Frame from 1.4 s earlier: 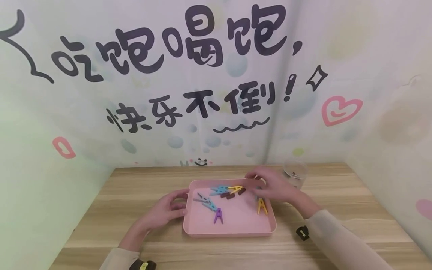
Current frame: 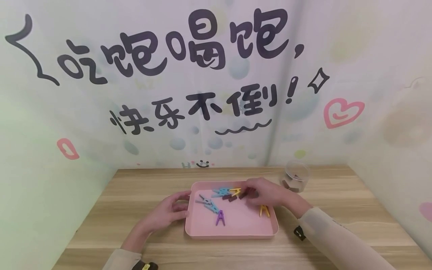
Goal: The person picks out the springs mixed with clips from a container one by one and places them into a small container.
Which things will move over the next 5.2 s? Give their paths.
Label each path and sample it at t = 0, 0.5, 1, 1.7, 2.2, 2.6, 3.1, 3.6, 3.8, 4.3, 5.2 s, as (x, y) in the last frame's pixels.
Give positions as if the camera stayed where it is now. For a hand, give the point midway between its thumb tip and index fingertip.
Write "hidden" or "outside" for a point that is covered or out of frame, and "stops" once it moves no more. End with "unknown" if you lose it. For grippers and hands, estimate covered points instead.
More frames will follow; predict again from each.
small dark brown spring: (242, 196) (244, 199) (245, 201) (251, 195) (263, 186) (275, 180) (285, 172) (295, 168) (297, 166) (296, 169) hidden
right hand: (243, 198) (243, 201) (244, 203) (250, 198) (261, 189) (273, 182) (283, 175) (293, 170) (296, 169) (295, 167) (266, 175)

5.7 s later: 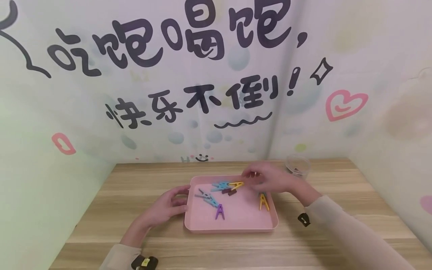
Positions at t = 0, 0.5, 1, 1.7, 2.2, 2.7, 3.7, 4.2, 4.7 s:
small dark brown spring: (232, 192) (232, 192) (232, 192) (232, 197) (234, 199) (240, 192) (260, 179) (273, 170) (286, 165)
right hand: (245, 182) (236, 190) (234, 194) (234, 199) (235, 199) (240, 193) (260, 181) (274, 172) (285, 167)

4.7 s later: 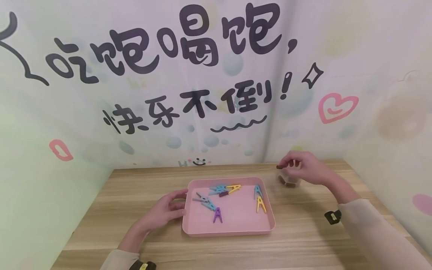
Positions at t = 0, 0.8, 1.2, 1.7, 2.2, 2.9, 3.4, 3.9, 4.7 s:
small dark brown spring: (281, 167) (294, 163) hidden hidden hidden hidden hidden hidden hidden
right hand: (281, 169) (295, 165) (293, 162) (278, 163) (260, 169) (240, 180) (228, 190) (223, 195) (223, 197)

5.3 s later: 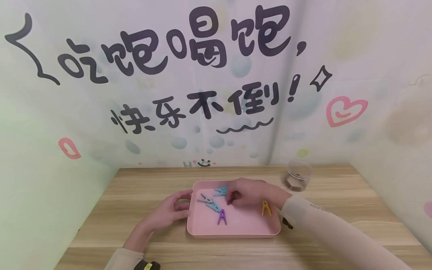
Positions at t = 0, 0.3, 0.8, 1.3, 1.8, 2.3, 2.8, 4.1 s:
small dark red-brown spring: (230, 201) (232, 198) (237, 193) (249, 187) (262, 181) (276, 175) (292, 169) hidden
right hand: (229, 202) (231, 199) (237, 195) (248, 189) (260, 185) (275, 177) (290, 172) (300, 168)

